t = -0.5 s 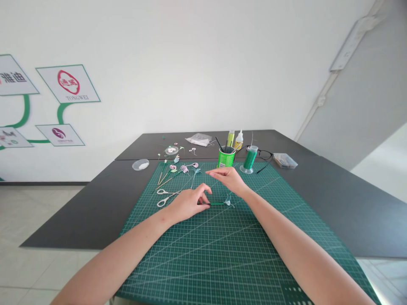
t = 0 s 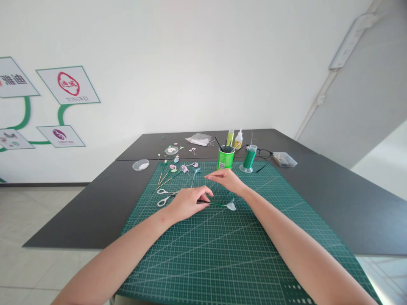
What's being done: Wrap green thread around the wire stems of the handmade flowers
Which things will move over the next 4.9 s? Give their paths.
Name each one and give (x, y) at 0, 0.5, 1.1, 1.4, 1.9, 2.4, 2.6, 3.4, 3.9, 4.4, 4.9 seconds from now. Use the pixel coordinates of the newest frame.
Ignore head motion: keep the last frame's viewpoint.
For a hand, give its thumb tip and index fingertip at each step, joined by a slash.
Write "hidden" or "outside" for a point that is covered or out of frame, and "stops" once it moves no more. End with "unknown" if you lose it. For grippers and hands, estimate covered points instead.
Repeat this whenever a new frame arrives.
pale blue handmade flower with green stem: (222, 205) (220, 198) (204, 183) (205, 183) (206, 183) (206, 183) (210, 186) (203, 167) (207, 173) stops
left hand: (207, 205)/(211, 199) (205, 199)/(208, 201) (192, 186)/(195, 187) (194, 187)/(196, 188) (197, 188)/(198, 188) (197, 189)/(198, 189) (201, 192)/(201, 192) (199, 179)/(196, 177) (202, 184)/(199, 182) stops
right hand: (207, 178)/(204, 178) (210, 174)/(208, 175) (225, 159)/(221, 163) (220, 164)/(216, 158) (211, 177)/(215, 180) (212, 176)/(214, 178) (216, 173)/(217, 176) (224, 161)/(226, 163) (213, 164)/(208, 174) (218, 163)/(210, 163) (224, 159)/(211, 164)

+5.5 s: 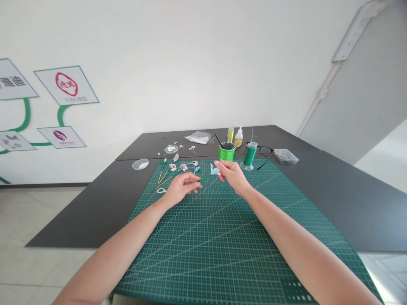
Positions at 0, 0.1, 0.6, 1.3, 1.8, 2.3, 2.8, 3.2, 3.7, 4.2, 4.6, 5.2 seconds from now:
pale blue handmade flower with green stem: (209, 175) (209, 174) (205, 169) (196, 164) (206, 179) (218, 196) (219, 197) (221, 199) (216, 188) (217, 189) (199, 164) (204, 177)
left hand: (202, 184)/(200, 182) (202, 185)/(200, 183) (199, 180)/(198, 178) (194, 174)/(191, 173) (198, 188)/(196, 190) (207, 199)/(205, 201) (206, 199)/(206, 201) (209, 200)/(207, 201) (206, 192)/(204, 192) (204, 191)/(203, 193) (191, 173)/(191, 173) (195, 182)/(195, 182)
right hand: (213, 161)/(223, 175) (213, 161)/(223, 175) (217, 157)/(217, 174) (198, 182)/(196, 184) (202, 181)/(199, 187) (206, 173)/(202, 175) (208, 174)/(204, 177) (207, 175)/(203, 178) (208, 172)/(206, 176) (208, 176)/(205, 178) (206, 188)/(204, 191) (205, 191)/(201, 194)

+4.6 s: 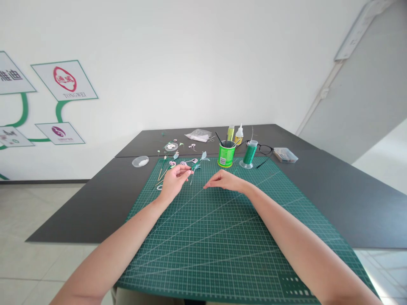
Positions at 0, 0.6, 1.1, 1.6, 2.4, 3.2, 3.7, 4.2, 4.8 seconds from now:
pale blue handmade flower with green stem: (199, 162) (204, 174) (213, 188) (220, 197) (215, 184) (210, 175) (211, 174) (216, 181) (219, 189)
left hand: (191, 171)/(192, 170) (195, 180)/(195, 180) (201, 191)/(203, 190) (206, 198)/(208, 199) (205, 189)/(204, 189) (203, 183)/(204, 185) (202, 182)/(205, 185) (207, 188)/(210, 196) (209, 192)/(210, 203)
right hand: (206, 186)/(204, 189) (205, 188)/(201, 192) (211, 166)/(204, 168) (219, 157)/(210, 154) (231, 151)/(232, 162) (223, 157)/(218, 161) (211, 176)/(210, 182) (209, 179)/(210, 182) (204, 181)/(205, 183)

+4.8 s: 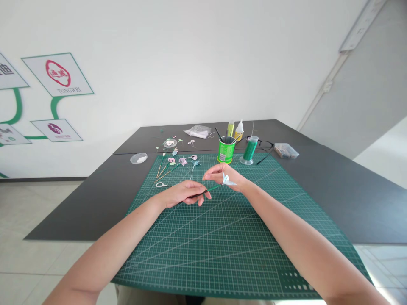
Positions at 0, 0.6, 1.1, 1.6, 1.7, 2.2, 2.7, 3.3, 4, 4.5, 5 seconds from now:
pale blue handmade flower with green stem: (218, 186) (201, 167) (206, 175) (211, 184) (211, 186) (218, 196) (218, 189) (204, 165) (202, 168) (208, 176) (213, 185)
left hand: (208, 188)/(209, 200) (196, 174)/(196, 180) (199, 181)/(197, 187) (203, 184)/(199, 194) (203, 186)/(200, 196) (208, 193)/(203, 204) (207, 188)/(205, 194) (197, 171)/(197, 177) (194, 173)/(195, 175) (198, 181)/(200, 184) (202, 186)/(204, 188)
right hand: (203, 178)/(204, 180) (202, 184)/(202, 187) (203, 176)/(200, 180) (203, 175)/(199, 176) (203, 175)/(199, 176) (203, 174)/(199, 174) (205, 175)/(204, 176) (205, 181)/(202, 182) (205, 187)/(201, 189) (204, 177)/(198, 178) (213, 163)/(203, 161)

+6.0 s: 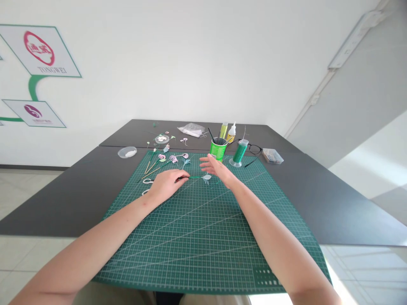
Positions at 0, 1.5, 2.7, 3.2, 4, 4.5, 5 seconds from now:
pale blue handmade flower with green stem: (200, 177) (201, 177) (198, 174) (197, 173) (199, 173) (182, 153) (184, 154)
left hand: (187, 178)/(190, 179) (188, 178)/(190, 178) (185, 175)/(187, 175) (184, 174)/(187, 173) (186, 175)/(188, 174) (176, 164)/(174, 164) (179, 164)/(177, 164)
right hand: (206, 154)/(199, 161) (207, 163)/(203, 157) (203, 164)/(201, 165) (203, 171)/(205, 173) (205, 165)/(203, 169) (203, 172)/(198, 169) (214, 167)/(207, 160)

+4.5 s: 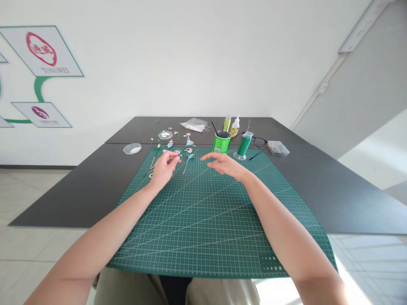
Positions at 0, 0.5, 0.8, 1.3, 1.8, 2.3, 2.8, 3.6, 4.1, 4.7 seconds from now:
pale blue handmade flower with green stem: (186, 147) (187, 147) (196, 152) (197, 153) (200, 155) (198, 157) (205, 177) (203, 174) (205, 177) (208, 179)
left hand: (180, 157)/(179, 158) (183, 158)/(181, 158) (190, 163)/(189, 162) (192, 162)/(192, 165) (194, 166)/(193, 165) (192, 166)/(189, 166) (195, 179)/(194, 181) (193, 176)/(193, 181) (195, 179)/(195, 181) (197, 181)/(197, 182)
right hand: (207, 165)/(202, 163) (218, 160)/(211, 154) (193, 168)/(190, 159) (192, 165)/(194, 166) (193, 164)/(196, 166) (194, 167)/(193, 171) (199, 159)/(195, 161) (199, 159)/(195, 161) (200, 158)/(197, 159) (201, 158)/(197, 157)

